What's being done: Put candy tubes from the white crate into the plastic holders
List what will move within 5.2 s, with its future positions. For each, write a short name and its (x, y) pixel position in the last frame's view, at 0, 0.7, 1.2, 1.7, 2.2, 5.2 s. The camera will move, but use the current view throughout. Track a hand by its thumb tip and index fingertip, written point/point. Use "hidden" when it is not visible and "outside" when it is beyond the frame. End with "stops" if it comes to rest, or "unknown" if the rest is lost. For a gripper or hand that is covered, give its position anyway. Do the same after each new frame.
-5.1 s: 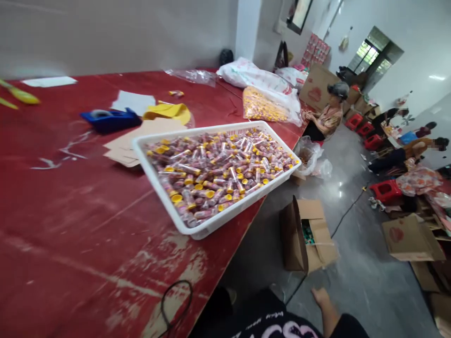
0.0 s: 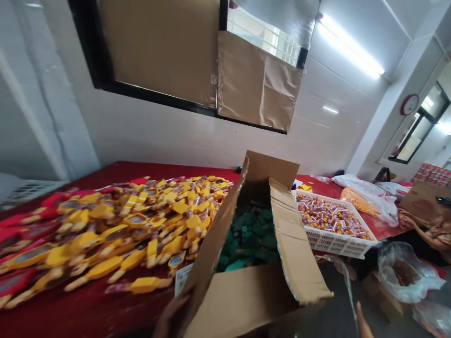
cardboard box of green holders: hidden (243, 239) (253, 206) (259, 186) (255, 186) (256, 179)

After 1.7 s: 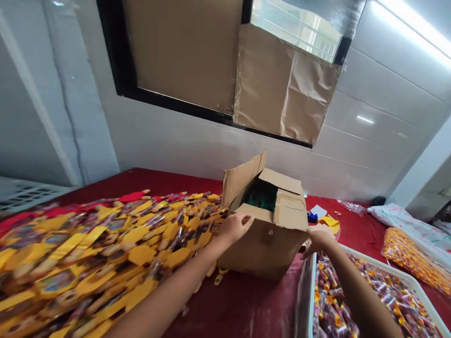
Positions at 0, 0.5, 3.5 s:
cardboard box of green holders: (266, 230) (261, 226) (268, 209)
left hand: (251, 216)/(247, 218) (264, 218)/(259, 215) (244, 198)/(240, 199)
right hand: (302, 259)/(302, 229) (269, 220)/(272, 219) (299, 207)/(301, 208)

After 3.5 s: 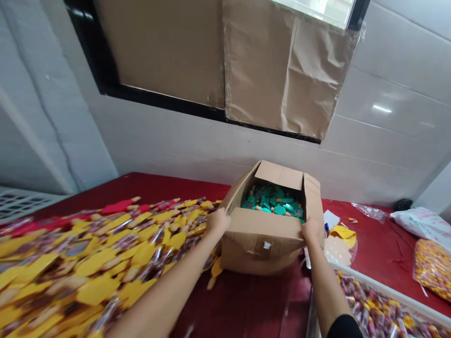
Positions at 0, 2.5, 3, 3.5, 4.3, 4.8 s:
cardboard box of green holders: (268, 221) (280, 208) stops
left hand: (232, 215)/(227, 215) (238, 298)/(235, 303) outside outside outside unknown

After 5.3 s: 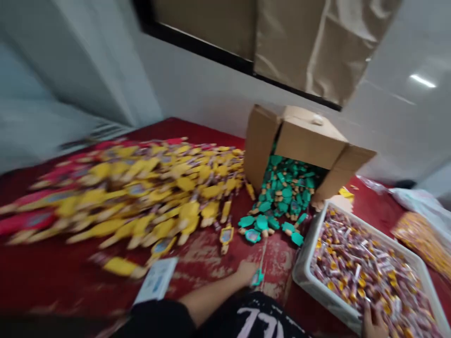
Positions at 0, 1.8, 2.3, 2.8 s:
green plastic holder: (257, 277) hidden hidden (306, 307)
right hand: (365, 304)/(364, 305) (360, 336)/(344, 305) unknown

